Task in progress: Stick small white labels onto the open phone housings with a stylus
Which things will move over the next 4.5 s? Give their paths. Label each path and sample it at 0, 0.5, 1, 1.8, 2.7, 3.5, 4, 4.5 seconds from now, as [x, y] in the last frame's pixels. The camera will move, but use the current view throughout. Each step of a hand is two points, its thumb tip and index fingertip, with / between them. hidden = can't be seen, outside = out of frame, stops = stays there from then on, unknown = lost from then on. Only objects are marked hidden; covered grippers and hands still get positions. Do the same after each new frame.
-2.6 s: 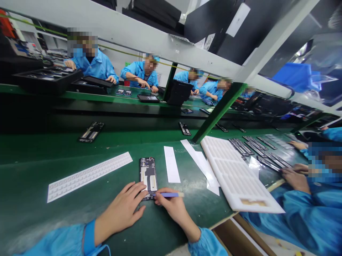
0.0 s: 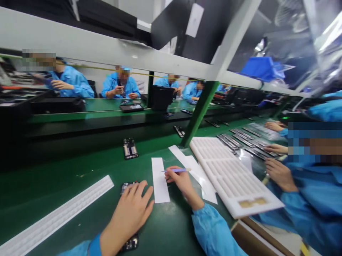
purple stylus: [177, 171] [175, 167] [175, 167] [146, 187] [143, 190] [118, 168] [116, 169] [141, 199]
left hand: [149, 200]/[151, 190] [163, 186]/[162, 171] [163, 186]/[162, 172] [118, 208]/[119, 197] [121, 209]/[126, 196] [99, 208]/[102, 189] [101, 207]/[105, 189] [97, 222]/[105, 199]
right hand: [167, 168]/[167, 170] [166, 164]/[166, 168] [165, 166]/[165, 168] [134, 187]/[136, 188] [131, 189]/[135, 191] [106, 177]/[108, 177] [104, 178]/[106, 178] [126, 203]/[128, 204]

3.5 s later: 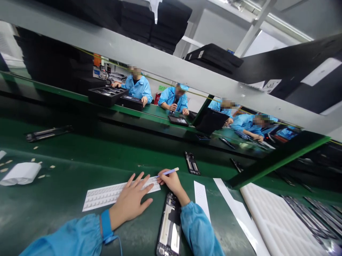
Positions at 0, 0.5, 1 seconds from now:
purple stylus: [169, 172] [168, 172] [196, 218]
left hand: [151, 199]/[155, 184] [151, 199]/[155, 185] [150, 212]/[160, 196]
right hand: [158, 175]/[158, 176] [158, 175]/[158, 176] [182, 213]/[179, 214]

